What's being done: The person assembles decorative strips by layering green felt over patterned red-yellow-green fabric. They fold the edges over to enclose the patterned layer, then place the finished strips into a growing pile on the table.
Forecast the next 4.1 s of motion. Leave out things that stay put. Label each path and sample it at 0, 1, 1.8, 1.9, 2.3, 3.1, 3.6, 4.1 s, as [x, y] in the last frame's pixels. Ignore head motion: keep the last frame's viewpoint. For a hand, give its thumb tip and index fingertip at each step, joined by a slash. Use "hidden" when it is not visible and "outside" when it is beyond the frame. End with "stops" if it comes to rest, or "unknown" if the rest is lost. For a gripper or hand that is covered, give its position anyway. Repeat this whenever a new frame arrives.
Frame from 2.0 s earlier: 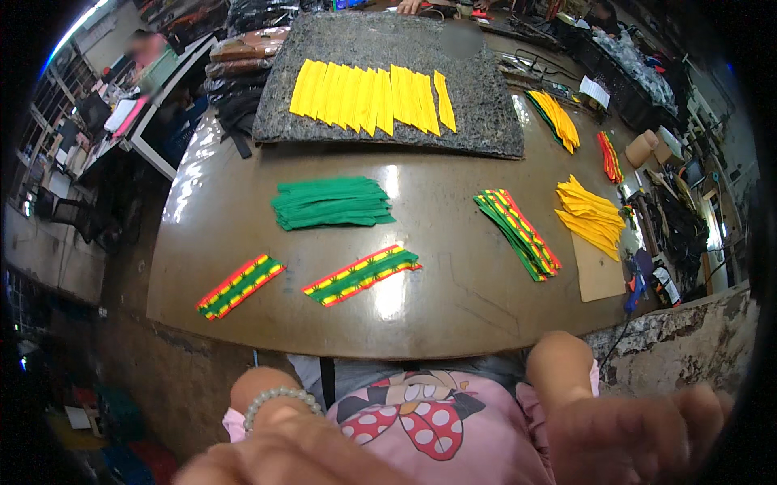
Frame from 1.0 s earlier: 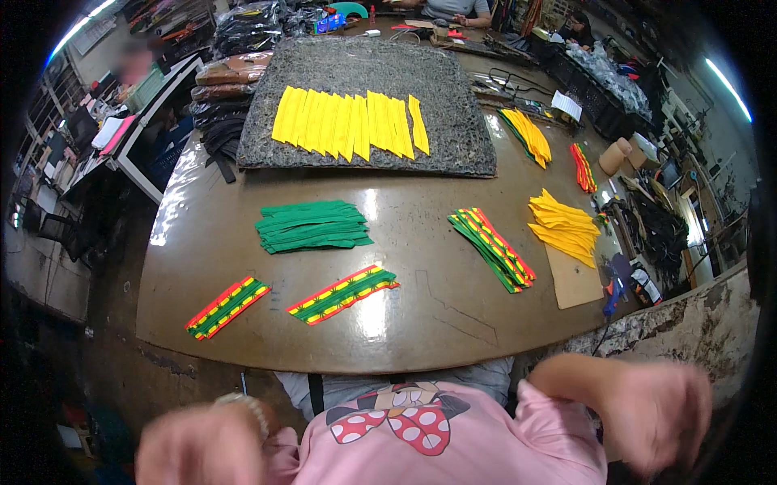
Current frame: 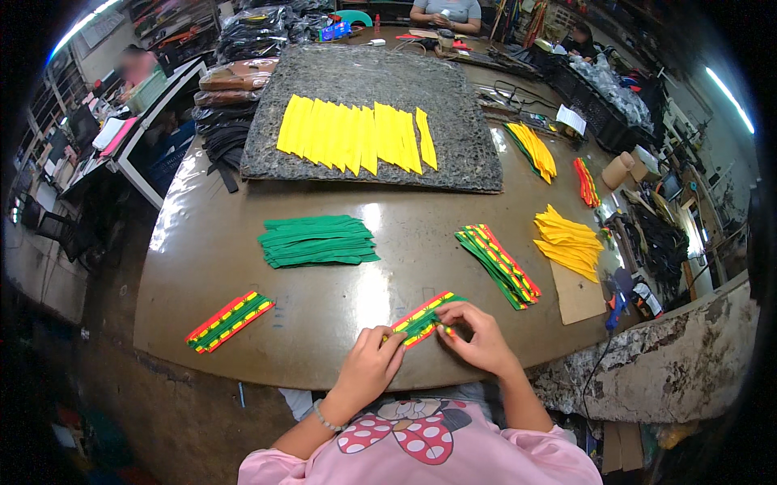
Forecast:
green strip with patterned border: [419, 320] [418, 317] [422, 324] [426, 323] [434, 331] [440, 338] [447, 340] hidden
red-yellow-green patterned strip: [431, 330] [420, 353] [424, 364] [424, 360] [441, 377] [422, 421] [462, 384] [469, 376]
left hand: [403, 352]/[404, 337] [404, 354]/[404, 339] [391, 357]/[399, 341] [381, 354]/[395, 334] [389, 345]/[421, 321] [401, 369]/[426, 333] [406, 367]/[430, 323] unknown
right hand: [438, 332]/[442, 318] [418, 346]/[420, 325] [429, 349]/[421, 330] [431, 350]/[426, 330] [426, 347]/[428, 337] [420, 388]/[406, 374] [435, 352]/[430, 342] [434, 346]/[434, 337]

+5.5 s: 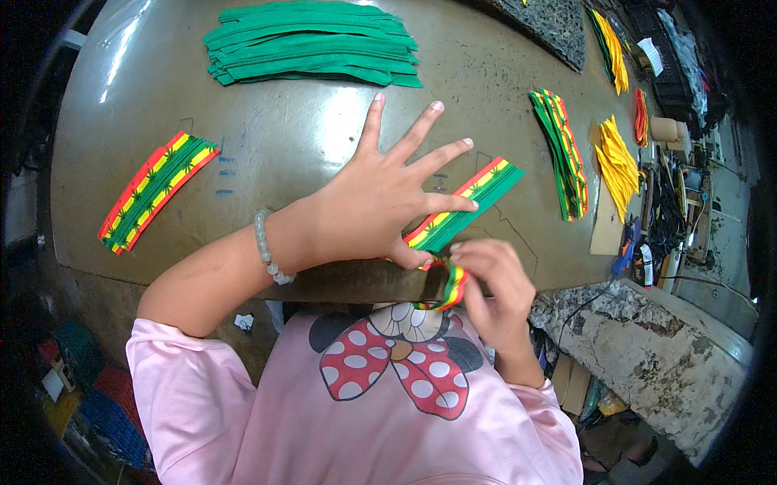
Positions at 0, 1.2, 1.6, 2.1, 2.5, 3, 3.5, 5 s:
green strip with patterned border: [456, 216] [453, 214] [451, 209] [452, 210] [451, 210] [452, 217] [441, 229] [440, 230]
red-yellow-green patterned strip: [452, 289] [474, 240] [475, 208] [470, 213] [464, 215] [465, 223] [455, 229] [453, 235]
left hand: [418, 258]/[468, 208] [422, 258]/[472, 205] [419, 257]/[458, 216] [418, 256]/[457, 210] [414, 252]/[462, 205] [413, 265]/[457, 199] [440, 250]/[490, 189] [437, 255]/[482, 190]
right hand: [460, 273]/[456, 260] [470, 220]/[498, 219] [497, 204]/[509, 204] [451, 267]/[438, 244] [469, 244]/[458, 221] [486, 223]/[504, 201] [473, 229]/[479, 204] [467, 221]/[480, 213]

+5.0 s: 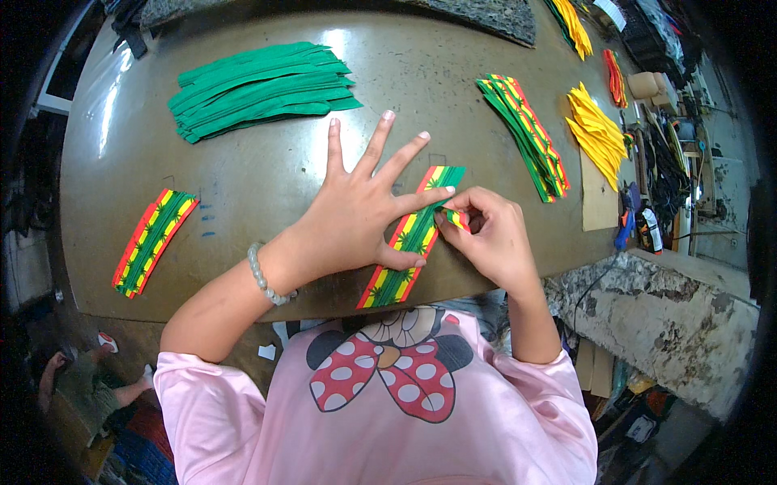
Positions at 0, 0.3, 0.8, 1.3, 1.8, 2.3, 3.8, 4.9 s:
green strip with patterned border: [413, 236] [412, 235] [411, 234] [408, 237] [397, 251] [397, 254] [390, 250] [390, 248]
red-yellow-green patterned strip: [429, 239] [426, 235] [426, 235] [423, 238] [414, 256] [413, 258] [405, 255] [404, 253]
left hand: [415, 261]/[447, 189] [417, 257]/[445, 186] [412, 251]/[435, 199] [413, 257]/[435, 199] [418, 252]/[431, 194] [421, 240]/[438, 190] [406, 246]/[418, 210] [404, 241]/[426, 187]
right hand: [440, 222]/[452, 212] [440, 214]/[471, 215] [455, 234]/[441, 213] [445, 251]/[429, 233] [456, 214]/[464, 203] [455, 215]/[464, 207] [459, 215]/[445, 197] [432, 244]/[422, 225]

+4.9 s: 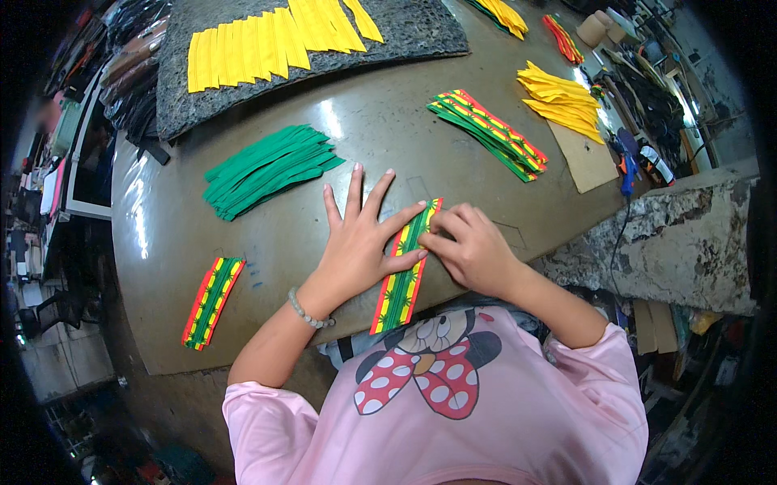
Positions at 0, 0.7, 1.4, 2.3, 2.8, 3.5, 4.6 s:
green strip with patterned border: [406, 266] [406, 265] [403, 265] [403, 267] [399, 260] [407, 255] [199, 278]
red-yellow-green patterned strip: [418, 267] [417, 269] [415, 269] [414, 270] [409, 264] [412, 263] [206, 284]
left hand: [416, 258]/[419, 208] [417, 265]/[421, 213] [419, 266]/[421, 214] [417, 269]/[419, 213] [410, 260]/[402, 208] [405, 273]/[384, 259] [193, 254]/[185, 242]
right hand: [440, 253]/[425, 239] [427, 260]/[419, 251] [443, 214]/[439, 204] [437, 245]/[423, 235] [425, 224]/[421, 199] [424, 236]/[425, 234] [408, 254]/[399, 248]

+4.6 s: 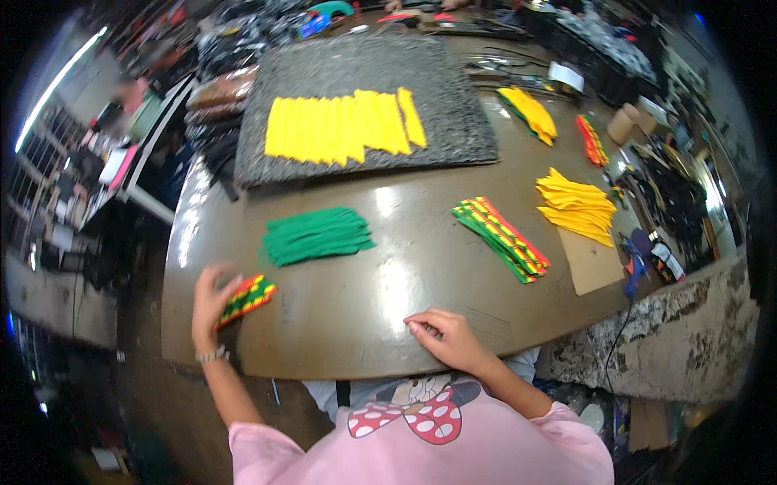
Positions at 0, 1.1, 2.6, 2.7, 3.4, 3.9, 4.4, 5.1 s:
plain green strip: hidden [303, 257] [405, 311] stops
red-yellow-green patterned strip: hidden hidden hidden hidden [490, 217] [563, 216] [549, 255] [488, 258]
red-yellow-green patterned strip: hidden hidden hidden hidden [483, 215] [553, 211] [540, 251] [468, 255]
left hand: [240, 280]/[235, 269] [288, 262]/[294, 245] [371, 324]/[372, 309] [368, 317]/[367, 301] [475, 242]/[478, 216] [476, 240]/[477, 216] [494, 224]/[491, 194] [464, 214]/[465, 221]
right hand: [413, 328]/[408, 322] [414, 329]/[404, 317] [477, 209]/[482, 211] [479, 206]/[483, 209] [492, 200]/[492, 203] [586, 185]/[580, 183] [550, 200]/[544, 198] [506, 230]/[499, 223]

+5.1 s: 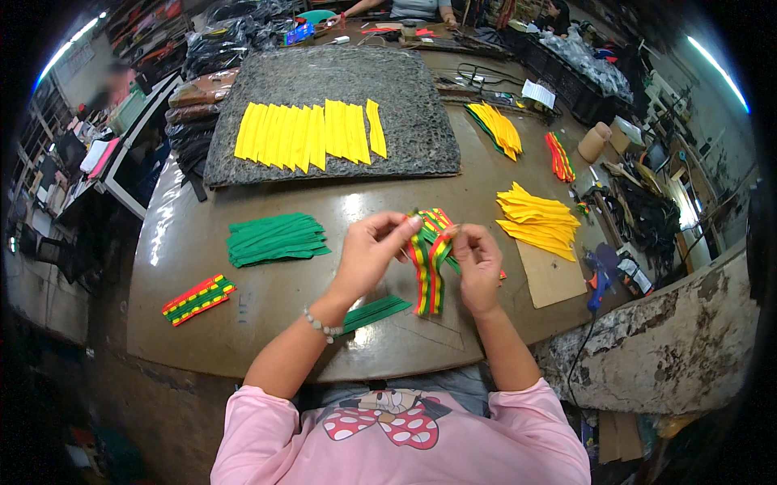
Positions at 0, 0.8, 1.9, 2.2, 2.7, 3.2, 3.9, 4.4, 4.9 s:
plain green strip: [365, 315] [365, 315] [365, 315] [365, 315] [374, 319] [365, 328] stops
red-yellow-green patterned strip: [437, 267] [520, 278] [359, 140] [351, 334] [377, 349] [385, 348] [381, 347] [377, 349] [375, 350]
red-yellow-green patterned strip: [420, 264] [397, 221] [380, 223] stops
left hand: [414, 222]/[416, 230] [360, 217]/[343, 186] [329, 347]/[328, 338] [321, 337]/[321, 325] [322, 331]/[321, 323] [325, 335]/[322, 328] stops
right hand: [456, 239]/[450, 233] [543, 210]/[530, 201] [336, 116]/[342, 131] [338, 328]/[347, 329] [361, 341]/[364, 347] [367, 337]/[367, 341] [364, 334]/[365, 343] stops

